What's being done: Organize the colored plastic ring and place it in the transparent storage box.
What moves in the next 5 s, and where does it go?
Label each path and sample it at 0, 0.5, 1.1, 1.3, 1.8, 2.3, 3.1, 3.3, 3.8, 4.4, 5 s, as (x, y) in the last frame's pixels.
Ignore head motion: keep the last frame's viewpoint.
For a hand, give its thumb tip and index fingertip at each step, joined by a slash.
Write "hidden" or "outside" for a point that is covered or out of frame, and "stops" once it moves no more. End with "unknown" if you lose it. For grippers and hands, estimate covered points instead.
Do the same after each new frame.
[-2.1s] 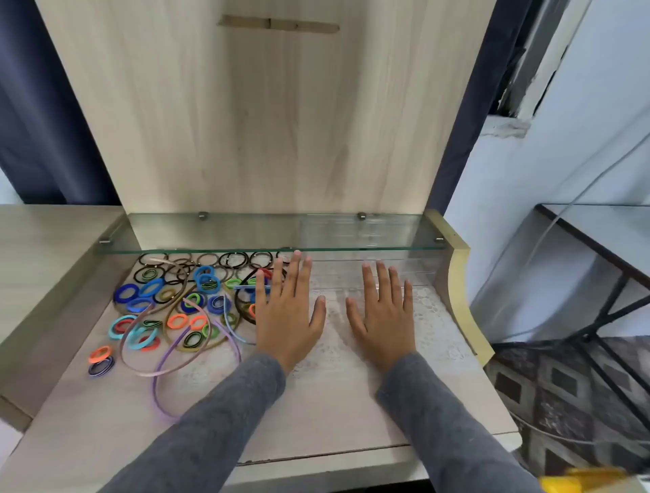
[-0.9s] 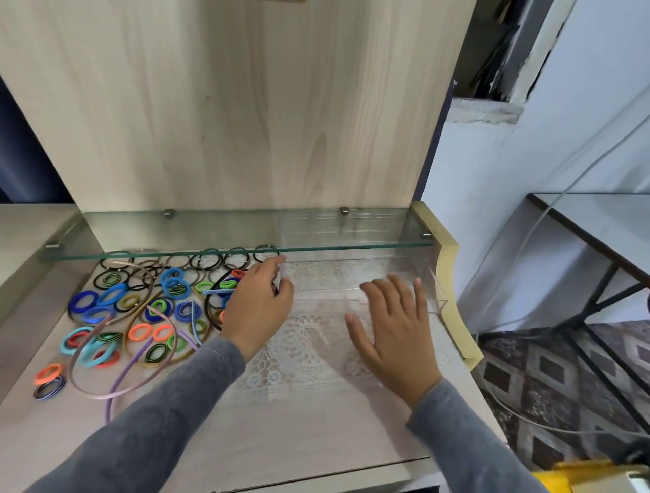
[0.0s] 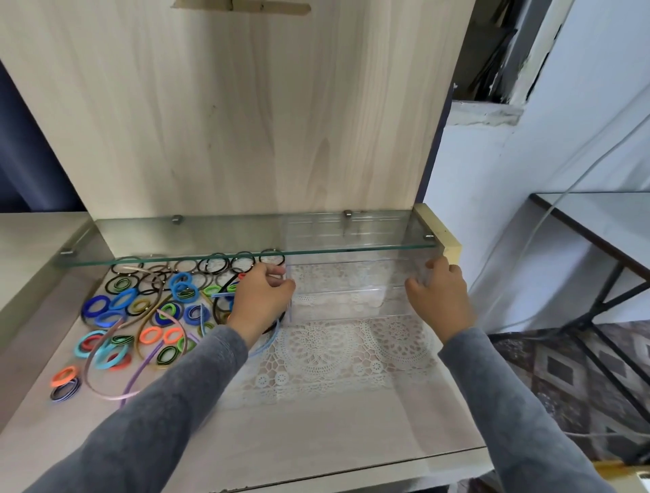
transparent storage box drawer: (357, 292) (361, 315) (363, 333) (363, 333) (365, 327) stops
purple headband: (165, 374) (165, 374) (165, 374) (165, 374) (165, 374) (165, 374) (165, 374) (165, 374) (166, 384) (166, 372) (147, 335)
light blue headband: (239, 324) (239, 324) (239, 324) (239, 324) (239, 324) (239, 324) (239, 324) (239, 324) (226, 330) (231, 323) (201, 303)
left hand: (290, 278)/(285, 270) (291, 304)/(288, 290) (293, 331)/(290, 314) (292, 329)/(290, 317) (318, 344)/(304, 300) (325, 339)/(310, 298) (245, 354)/(242, 342) (221, 364)/(212, 367) (205, 404)/(190, 401) (185, 415)/(182, 415) (135, 327)/(150, 313)
right hand: (415, 278)/(428, 263) (423, 298)/(436, 282) (426, 322)/(438, 305) (426, 322)/(439, 309) (393, 329)/(401, 291) (399, 324)/(410, 291) (321, 309)/(319, 302) (276, 321)/(273, 315) (265, 355)/(254, 344) (268, 339)/(261, 339) (243, 284)/(236, 281)

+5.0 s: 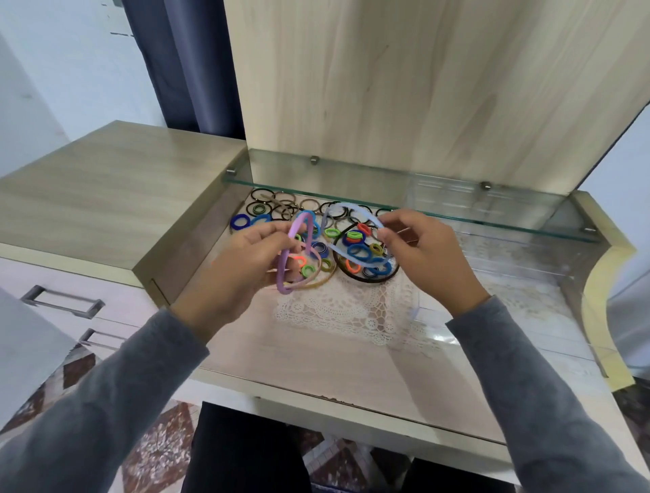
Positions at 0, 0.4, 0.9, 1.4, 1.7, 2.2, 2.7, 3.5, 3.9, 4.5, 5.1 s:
purple headband: (296, 252) (294, 237) (305, 246) (304, 249) (306, 248) (283, 232) (236, 233) (232, 239) (230, 245) (248, 245) (288, 252)
light blue headband: (354, 235) (353, 239) (330, 246) (317, 252) (315, 251) (294, 231) (246, 230) (242, 237) (241, 243) (258, 244) (297, 251)
pink headband: (276, 267) (276, 267) (276, 267) (276, 267) (276, 267) (276, 267) (276, 270) (298, 269) (299, 269) (307, 218) (314, 254)
turquoise ring: (255, 264) (255, 264) (255, 264) (255, 264) (255, 264) (255, 264) (255, 264) (274, 270) (278, 276) (304, 295) (304, 295)
left hand: (291, 242)/(304, 233) (293, 214)/(304, 206) (308, 215)/(319, 212) (310, 221)/(323, 218) (317, 223)/(328, 219) (290, 204)/(300, 197) (240, 204)/(252, 197) (235, 211)/(245, 204) (234, 219)/(245, 211) (254, 220)/(264, 212) (296, 225)/(306, 218)
right hand: (382, 229)/(376, 225) (358, 213)/(353, 214) (329, 213)/(324, 220) (314, 212)/(310, 217) (316, 212)/(317, 214) (324, 240)/(326, 250) (308, 259)/(314, 259) (324, 299)/(323, 300) (334, 297)/(329, 297) (323, 224)/(317, 207) (308, 218)/(314, 210)

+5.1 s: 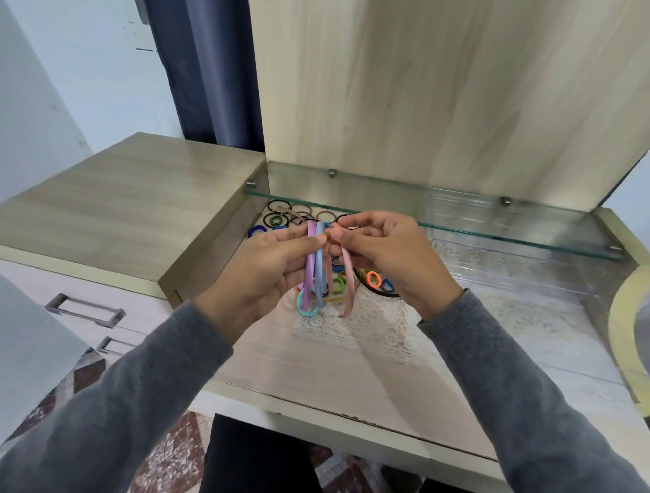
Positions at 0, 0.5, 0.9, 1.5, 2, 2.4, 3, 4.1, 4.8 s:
purple headband: (310, 266) (321, 269) (331, 265) (348, 261) (360, 265) (374, 254) (423, 248) (516, 298) (505, 313)
light blue headband: (320, 265) (331, 268) (339, 266) (358, 260) (373, 263) (388, 252) (432, 251) (515, 300) (505, 314)
pink headband: (342, 271) (340, 273) (347, 273) (372, 262) (392, 264) (411, 252) (451, 251) (536, 301) (522, 316)
left hand: (320, 240)/(329, 232) (332, 248)/(341, 240) (330, 234)/(343, 237) (347, 231)/(363, 229) (345, 242)/(341, 231) (376, 251)/(386, 233) (402, 243)/(405, 227) (476, 277)/(487, 265) (480, 283)/(475, 287)
right hand: (333, 234)/(338, 225) (336, 234)/(344, 226) (339, 230)/(349, 225) (349, 241)/(370, 220) (362, 240)/(379, 213) (385, 223)/(401, 196) (485, 222)/(472, 208) (577, 307)/(564, 295) (547, 319)/(545, 309)

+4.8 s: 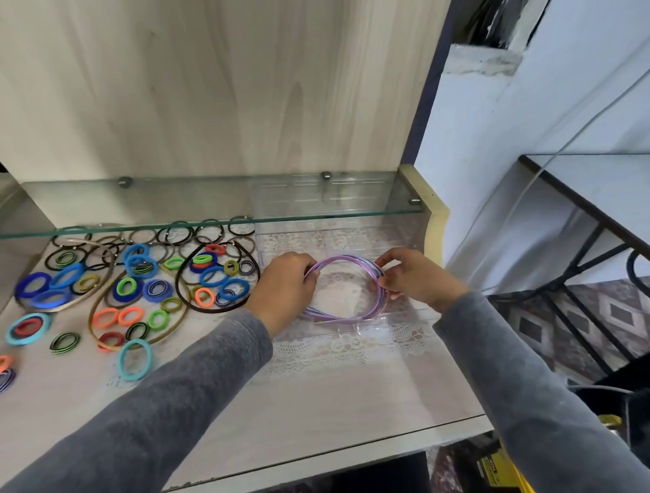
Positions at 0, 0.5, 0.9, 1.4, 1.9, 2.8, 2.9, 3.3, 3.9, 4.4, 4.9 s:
purple headband: (345, 288) (346, 291) (345, 292) (346, 293) (345, 293) (344, 293) (345, 292) (343, 293) (360, 291) (381, 289) (387, 289)
light blue headband: (345, 289) (346, 293) (345, 294) (346, 295) (345, 296) (344, 295) (345, 294) (344, 295) (360, 294) (381, 291) (387, 292)
pink headband: (346, 292) (347, 295) (346, 296) (347, 297) (346, 298) (345, 298) (346, 297) (345, 298) (362, 297) (381, 294) (387, 294)
left hand: (316, 267)/(315, 270) (315, 272)/(312, 292) (311, 273)/(323, 268) (322, 302)/(325, 290) (317, 316)/(325, 313) (301, 301)/(324, 276) (300, 301)/(322, 277) (310, 285)/(321, 264) (305, 284)/(309, 252) stops
right hand: (380, 281)/(377, 272) (385, 282)/(373, 276) (387, 278)/(375, 274) (385, 278)/(376, 279) (388, 279)/(378, 280) (389, 281)/(378, 281) (387, 282)/(378, 279) (371, 275)/(356, 262) (372, 272)/(374, 284) (391, 266)/(397, 282) (337, 285)/(337, 280)

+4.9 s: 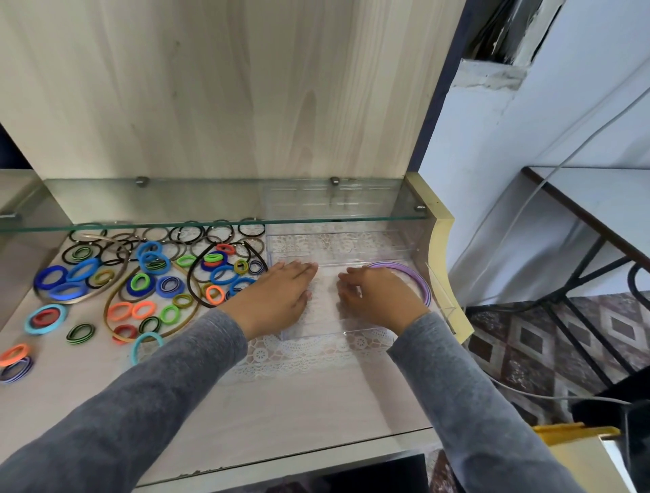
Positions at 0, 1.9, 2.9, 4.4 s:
green and black striped ring: (149, 325) (149, 325) (149, 325) (193, 310)
green and black striped ring: (80, 333) (80, 333) hidden (124, 323)
left hand: (308, 285)/(316, 254) (345, 293)/(348, 277) (121, 331)/(127, 308) (112, 334)/(120, 327)
right hand: (344, 286)/(342, 282) (375, 282)/(382, 278) (182, 314)/(178, 302) (196, 319)/(194, 316)

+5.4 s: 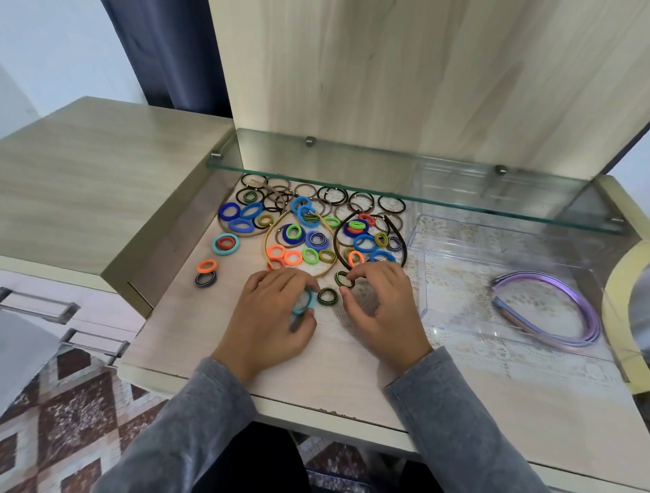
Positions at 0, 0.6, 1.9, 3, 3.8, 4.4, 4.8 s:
green and black striped ring: (344, 278) (329, 292) (321, 287) stops
green and black striped ring: (311, 218) (311, 218) (311, 218) (315, 215) (336, 265) (325, 282) (319, 283)
green and black striped ring: (249, 196) (249, 196) (249, 196) (253, 199) (294, 245) (302, 262) (307, 268)
left hand: (308, 312)/(314, 293) (290, 301)/(294, 272) (253, 210)/(246, 201) (262, 193)/(257, 191) (284, 250)/(285, 245) (300, 268)/(293, 264) (306, 276)/(298, 270)
right hand: (344, 288)/(348, 279) (330, 300)/(330, 280) (319, 224)/(319, 209) (322, 226)/(319, 221) (342, 272)/(338, 267) (331, 288)/(330, 279) (332, 288)/(328, 276)

